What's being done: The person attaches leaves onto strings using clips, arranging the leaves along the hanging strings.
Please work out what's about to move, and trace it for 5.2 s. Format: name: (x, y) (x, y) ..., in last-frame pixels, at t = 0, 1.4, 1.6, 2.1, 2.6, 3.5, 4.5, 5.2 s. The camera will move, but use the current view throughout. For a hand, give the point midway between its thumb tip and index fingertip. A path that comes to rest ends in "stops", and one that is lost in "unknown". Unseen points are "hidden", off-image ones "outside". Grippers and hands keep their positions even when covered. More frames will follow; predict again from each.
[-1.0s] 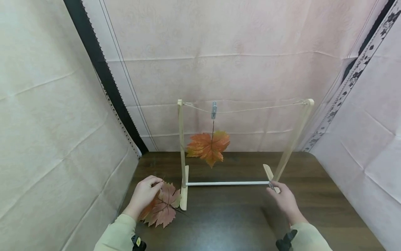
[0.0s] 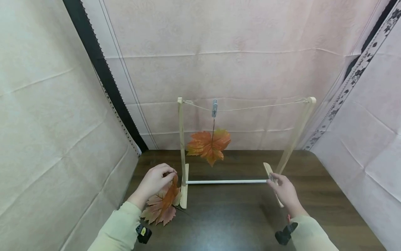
orange maple leaf: (169, 198) (213, 191) (217, 190) (221, 183) (222, 174) (232, 163) (236, 157) (241, 155)
pale blue clothespin: (272, 178) (265, 164) (265, 161) (265, 153) (264, 148) (262, 132) (261, 116) (257, 103)
left hand: (174, 174) (208, 174) (211, 172) (217, 166) (222, 157) (230, 145) (239, 133) (246, 128)
right hand: (268, 176) (262, 162) (262, 159) (263, 152) (263, 145) (261, 127) (262, 109) (259, 94)

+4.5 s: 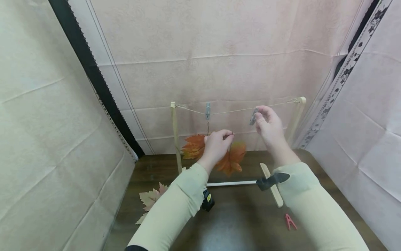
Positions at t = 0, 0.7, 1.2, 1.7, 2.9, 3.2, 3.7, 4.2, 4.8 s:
orange maple leaf: (231, 158) (236, 156) (237, 151) (239, 149) (240, 147) (240, 147) (240, 144) stops
pale blue clothespin: (254, 117) (249, 105) (246, 101) (245, 102) (243, 104) (242, 105) (243, 103) (242, 105) (241, 109)
left hand: (233, 135) (240, 129) (239, 124) (241, 122) stops
right hand: (254, 110) (250, 96) (248, 93) (244, 93) (242, 95) (242, 95) (243, 94) (242, 97) (240, 101)

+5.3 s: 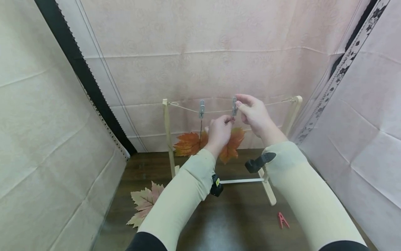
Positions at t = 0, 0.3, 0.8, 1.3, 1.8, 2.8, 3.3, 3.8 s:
left hand: (233, 119) (232, 119) (230, 119) (226, 121) (220, 128) (207, 144) (199, 153) (194, 162)
right hand: (234, 99) (235, 101) (240, 102) (245, 107) (249, 114) (244, 132) (244, 141) (245, 150)

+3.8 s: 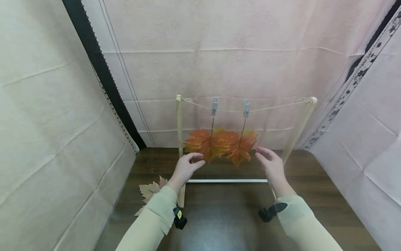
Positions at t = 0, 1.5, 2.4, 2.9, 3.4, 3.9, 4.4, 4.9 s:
orange maple leaf with pale underside: (152, 191) (152, 191) (152, 191) (152, 191) (152, 191) (152, 191) (156, 196) (150, 204)
left hand: (203, 159) (183, 179) (178, 194) (177, 200) (174, 208) stops
right hand: (255, 150) (270, 176) (278, 192) (280, 201) (282, 209) (287, 212) (286, 220) (281, 222)

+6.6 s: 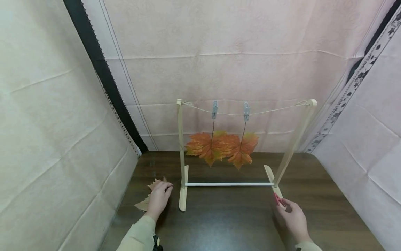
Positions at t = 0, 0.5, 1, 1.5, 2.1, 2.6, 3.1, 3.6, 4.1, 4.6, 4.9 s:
orange maple leaf with pale underside: (148, 197) (157, 207) (169, 191) (173, 189) (176, 188) (179, 190) (190, 182) (202, 183) (214, 174) (226, 172) (236, 170)
red clothespin: (279, 201) (279, 191) (274, 181) (275, 176) (276, 169) (280, 165) (281, 161) (281, 157) (284, 153) (282, 146) (282, 138)
left hand: (171, 187) (167, 178) (165, 172) (167, 166) (174, 164) (182, 167) (192, 165) (207, 164) (217, 155) (227, 150) (237, 149)
right hand: (279, 203) (279, 192) (275, 182) (277, 174) (278, 165) (282, 160) (283, 156) (283, 152) (285, 147) (281, 140) (280, 133)

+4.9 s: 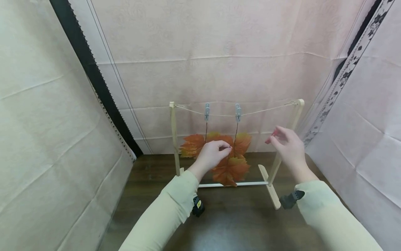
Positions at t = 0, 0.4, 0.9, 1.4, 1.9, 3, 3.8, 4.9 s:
orange maple leaf with pale underside: (229, 170) (234, 168) (243, 167) (254, 165) (260, 158) (268, 150) (264, 147) (266, 144)
red clothespin: (273, 137) (273, 132) (275, 125) (277, 116) (278, 108) (277, 102) (273, 104) (272, 103)
left hand: (230, 149) (235, 149) (245, 147) (257, 144) (265, 136) (268, 125) (267, 123) (268, 121)
right hand: (271, 133) (271, 128) (275, 117) (280, 106) (280, 96) (277, 91) (272, 95) (271, 97)

